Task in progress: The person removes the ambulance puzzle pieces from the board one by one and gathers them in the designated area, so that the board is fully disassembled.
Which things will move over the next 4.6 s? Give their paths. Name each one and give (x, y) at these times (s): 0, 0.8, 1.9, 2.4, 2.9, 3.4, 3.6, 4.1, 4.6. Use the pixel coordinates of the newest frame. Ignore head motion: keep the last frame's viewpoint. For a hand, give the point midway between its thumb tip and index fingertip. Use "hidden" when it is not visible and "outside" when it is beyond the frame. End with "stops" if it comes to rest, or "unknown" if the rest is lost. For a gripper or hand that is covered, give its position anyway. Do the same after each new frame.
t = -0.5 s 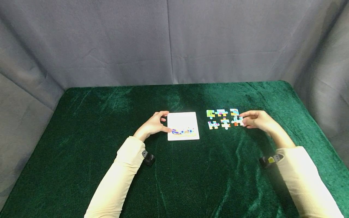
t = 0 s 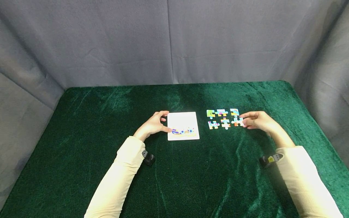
right hand: (238, 119) (239, 117) (191, 122) (179, 129) stops

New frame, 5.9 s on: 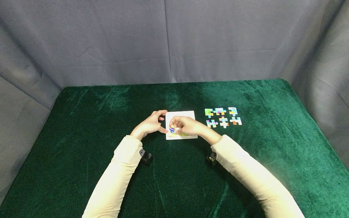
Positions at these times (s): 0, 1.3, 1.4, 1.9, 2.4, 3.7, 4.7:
purple and yellow corner puzzle piece: (173, 131) (174, 131) (174, 131) (174, 131) (174, 131) (174, 131) (205, 124)
right hand: (175, 128) (175, 128) (175, 128) (175, 129) (175, 129) (176, 129) (205, 120)

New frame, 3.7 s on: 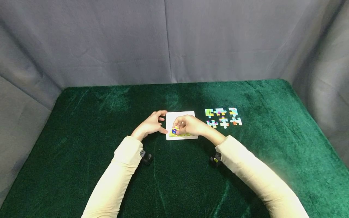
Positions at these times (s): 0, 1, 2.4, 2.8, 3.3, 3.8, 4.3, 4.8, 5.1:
purple and yellow corner puzzle piece: (174, 131) (205, 124) (215, 135) stops
right hand: (177, 129) (206, 121) (215, 129) (216, 128) (203, 123) (189, 124) (182, 128) stops

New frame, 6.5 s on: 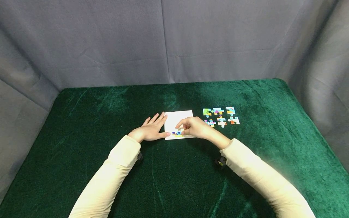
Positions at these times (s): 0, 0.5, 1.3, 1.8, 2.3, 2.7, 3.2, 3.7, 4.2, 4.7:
edge puzzle piece with blue wheel and purple tab: (179, 132) (180, 133) (200, 126) (213, 121) (221, 127) (225, 131) stops
right hand: (180, 130) (182, 129) (202, 123) (215, 120) (223, 124) (226, 127) (227, 128) (228, 126) (226, 124) (205, 124)

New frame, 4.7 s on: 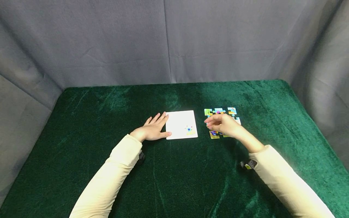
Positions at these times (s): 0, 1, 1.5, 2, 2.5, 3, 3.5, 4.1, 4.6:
corner puzzle piece with blue wheel: (189, 130) (189, 130) (189, 130) (190, 130) (188, 130) (186, 133) (186, 133) (189, 132) (205, 125)
right hand: (206, 124) (190, 129) (190, 130) (190, 129) (189, 130) (188, 129) (188, 131) (190, 128) (207, 123)

